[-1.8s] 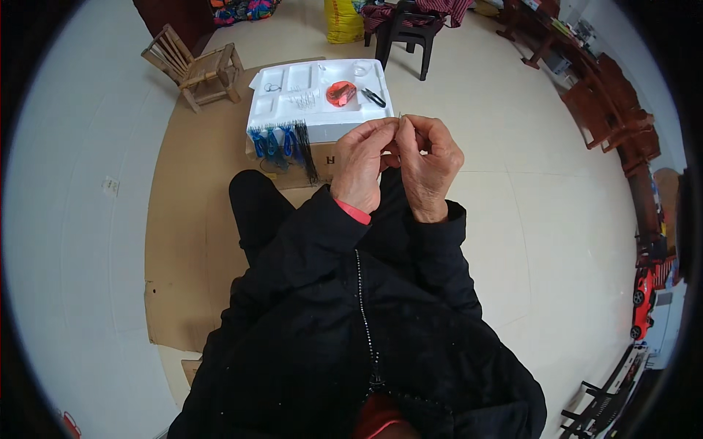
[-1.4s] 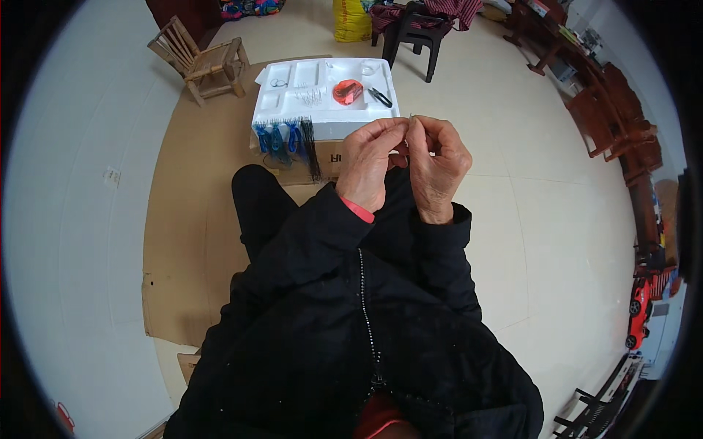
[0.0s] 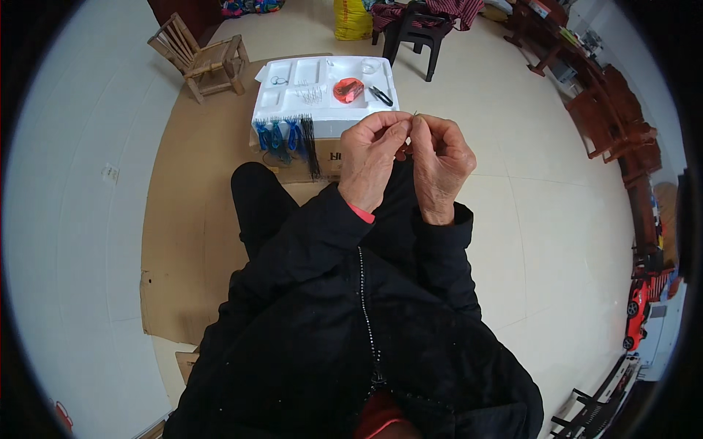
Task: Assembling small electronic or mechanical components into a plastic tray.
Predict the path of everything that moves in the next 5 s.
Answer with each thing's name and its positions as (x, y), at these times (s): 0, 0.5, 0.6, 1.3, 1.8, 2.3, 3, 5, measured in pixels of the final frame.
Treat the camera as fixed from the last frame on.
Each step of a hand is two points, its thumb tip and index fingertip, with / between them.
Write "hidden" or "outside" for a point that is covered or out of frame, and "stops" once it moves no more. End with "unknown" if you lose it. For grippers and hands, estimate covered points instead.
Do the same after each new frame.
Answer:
thin dark wire: (414, 115) (411, 118) (409, 120) (385, 139) (383, 130) stops
left hand: (405, 123)/(413, 121) (404, 124)/(411, 124) (402, 126)/(410, 126) (374, 136)/(382, 136) stops
right hand: (419, 122)/(421, 121) (419, 122)/(419, 121) (417, 120)/(415, 121) (393, 126)/(391, 127) stops

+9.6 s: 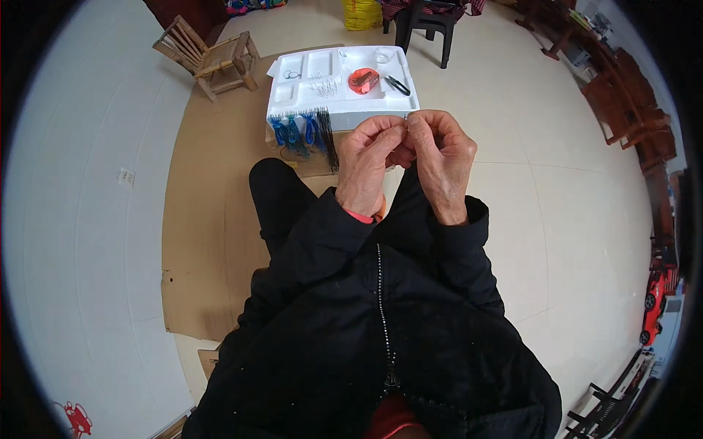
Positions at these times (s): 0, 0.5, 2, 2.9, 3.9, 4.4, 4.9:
thin dark wire: (405, 120) (407, 120) (409, 120) (415, 124) (540, 189) (544, 188) (546, 184)
right hand: (415, 118)/(412, 120) (415, 118)/(413, 119) (417, 116)/(417, 119) (422, 116)/(419, 119) (581, 153)/(572, 149) (583, 152)/(576, 148) (585, 150)/(578, 147)

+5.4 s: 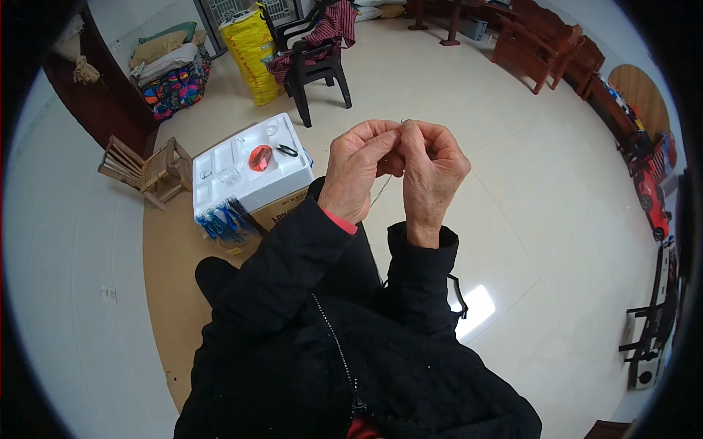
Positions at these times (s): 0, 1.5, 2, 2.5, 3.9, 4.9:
thin dark wire: (388, 181) (355, 190) (355, 189) (353, 189) (346, 190) (344, 189)
left hand: (391, 128)/(402, 133) (353, 137)/(367, 138) (351, 139)/(364, 139) (349, 138)/(362, 139) (340, 140)/(353, 142) (340, 143)/(351, 143)

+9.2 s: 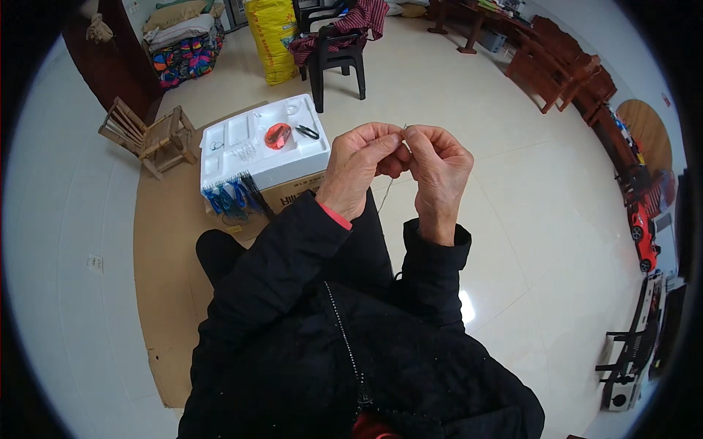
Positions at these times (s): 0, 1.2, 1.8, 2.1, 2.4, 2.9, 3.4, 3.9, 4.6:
thin dark wire: (392, 180) (391, 179) (391, 176) (392, 176) (392, 176) (386, 182) (301, 186) (315, 174) (306, 167)
left hand: (394, 135)/(403, 139) (393, 135)/(402, 137) (393, 136)/(401, 136) (393, 136)/(401, 136) (395, 133)/(402, 135) (387, 135)/(397, 138) (293, 169)/(301, 168) (310, 165)/(317, 166) (297, 163)/(302, 163)

